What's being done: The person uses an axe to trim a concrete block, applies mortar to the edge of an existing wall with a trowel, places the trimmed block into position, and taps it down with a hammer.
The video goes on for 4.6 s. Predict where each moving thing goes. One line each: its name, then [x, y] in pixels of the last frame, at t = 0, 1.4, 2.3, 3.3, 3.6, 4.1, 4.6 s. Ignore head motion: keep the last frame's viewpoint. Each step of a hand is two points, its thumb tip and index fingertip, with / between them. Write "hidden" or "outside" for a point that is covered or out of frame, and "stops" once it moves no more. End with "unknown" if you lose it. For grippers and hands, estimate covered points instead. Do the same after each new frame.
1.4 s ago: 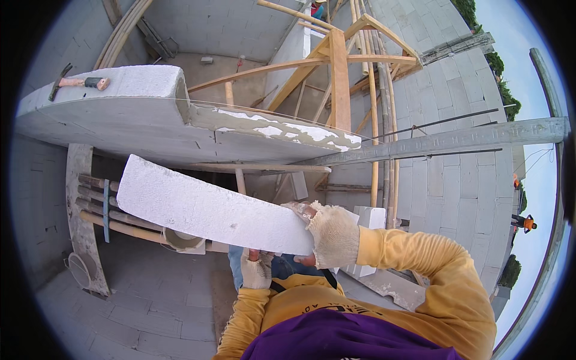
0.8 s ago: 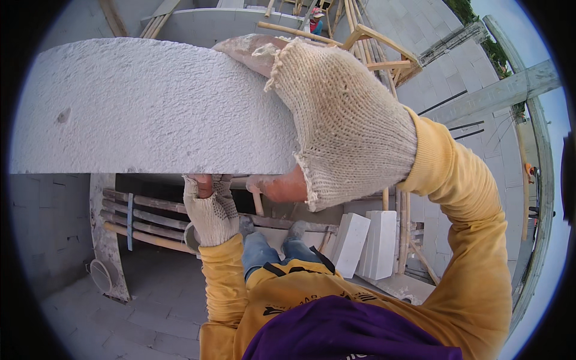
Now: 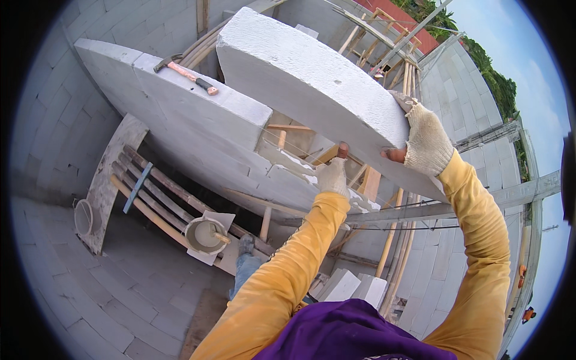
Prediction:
white concrete block: [324, 99] [347, 137] [318, 154] [316, 164] [317, 160] [316, 159] [310, 160]
left hand: [340, 144]/[333, 159] [339, 169]/[356, 175] [332, 180]/[338, 190] [330, 187]/[330, 196] [331, 187]/[337, 201] [331, 188]/[334, 199] [320, 189]/[326, 198]
right hand: [388, 154]/[393, 96] [394, 176]/[400, 135] [367, 185]/[367, 150] [358, 194]/[361, 159] [361, 194]/[364, 160] [358, 197]/[360, 156] [352, 190]/[355, 153]

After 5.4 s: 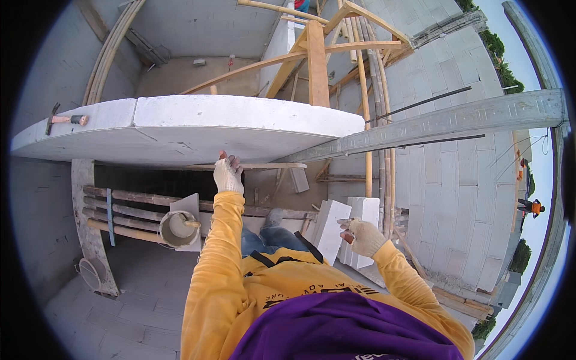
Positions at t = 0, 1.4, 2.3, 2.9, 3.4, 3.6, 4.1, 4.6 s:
claw hammer with pink handle: [65, 119] [132, 155] [405, 180] [372, 159] [382, 158] [380, 162] [377, 158] [400, 150]
left hand: [220, 154]/[224, 153] [143, 178]/[145, 151] [319, 110]/[300, 96] [320, 120]/[300, 103] [324, 123]/[303, 107] [323, 122]/[302, 107] [315, 118]/[299, 100] [295, 118]/[274, 97]
right hand: [346, 235]/[345, 225] [265, 234]/[265, 216] [387, 225]/[391, 217] [379, 193]/[382, 187] [385, 195]/[387, 187] [384, 195]/[385, 184] [384, 191]/[383, 180] [390, 177]/[393, 170]

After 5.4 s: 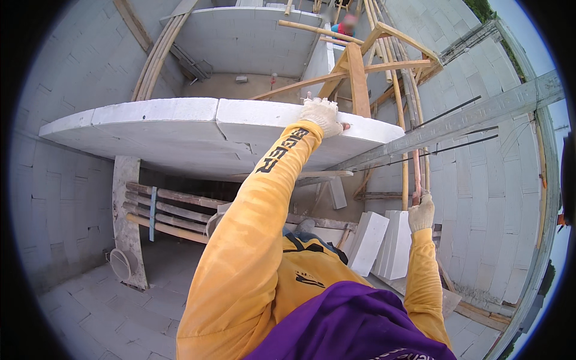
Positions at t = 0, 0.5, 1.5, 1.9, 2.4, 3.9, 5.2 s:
claw hammer with pink handle: [417, 166] [389, 174] [328, 128] [305, 89] [322, 103] [365, 152] [375, 159]
left hand: [346, 126]/[330, 108] [257, 101]/[247, 90] [238, 106]/[227, 102] [238, 106]/[226, 103] [239, 106]/[227, 102] [226, 108]/[221, 100] [311, 120]/[303, 102]
right hand: [415, 194]/[417, 191] [388, 205]/[391, 198] [349, 160]/[350, 149] [335, 98]/[333, 96] [337, 102]/[347, 102] [360, 195]/[364, 190] [355, 195]/[362, 189]

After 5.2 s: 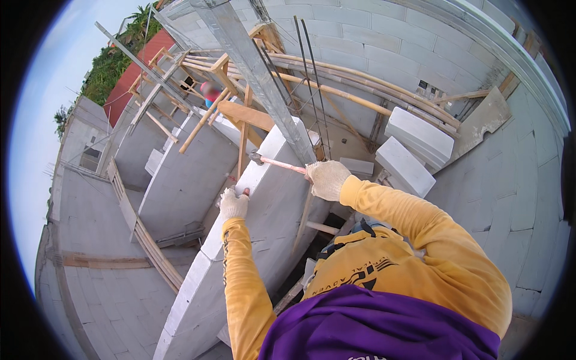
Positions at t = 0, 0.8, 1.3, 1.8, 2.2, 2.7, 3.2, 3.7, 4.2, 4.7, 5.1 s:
claw hammer with pink handle: [282, 165] [269, 163] [269, 171] [264, 171] [227, 207] [193, 255] [195, 262] [199, 257] stops
left hand: [246, 191]/[232, 188] [251, 187]/[236, 186] [250, 185]/[235, 183] [253, 184]/[237, 182] [302, 270]/[290, 273] [363, 310]/[367, 315] [360, 310]/[365, 311] [334, 324]/[336, 324] [268, 256]/[271, 260] [264, 139]/[266, 139] [267, 132]/[273, 128]
right hand: [315, 188]/[315, 178] [306, 175]/[308, 170] [310, 182]/[309, 176] [297, 169]/[300, 167] [259, 185]/[258, 176] [207, 235]/[207, 227] [211, 243]/[208, 236] [254, 248]/[239, 238] [387, 188]/[386, 185] [380, 203]/[379, 200] [337, 146]/[337, 146]

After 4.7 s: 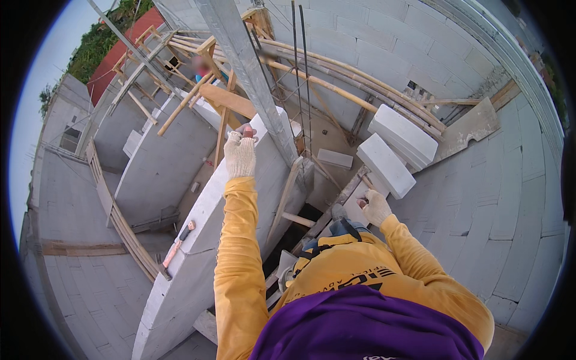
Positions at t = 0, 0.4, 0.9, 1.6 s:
left hand: [247, 128]/[249, 127] [251, 120]/[257, 116] [253, 124]/[258, 124] [299, 144]/[297, 139]
right hand: [362, 202]/[362, 198] [323, 141]/[323, 140] [278, 112]/[279, 114] [290, 120]/[287, 125]

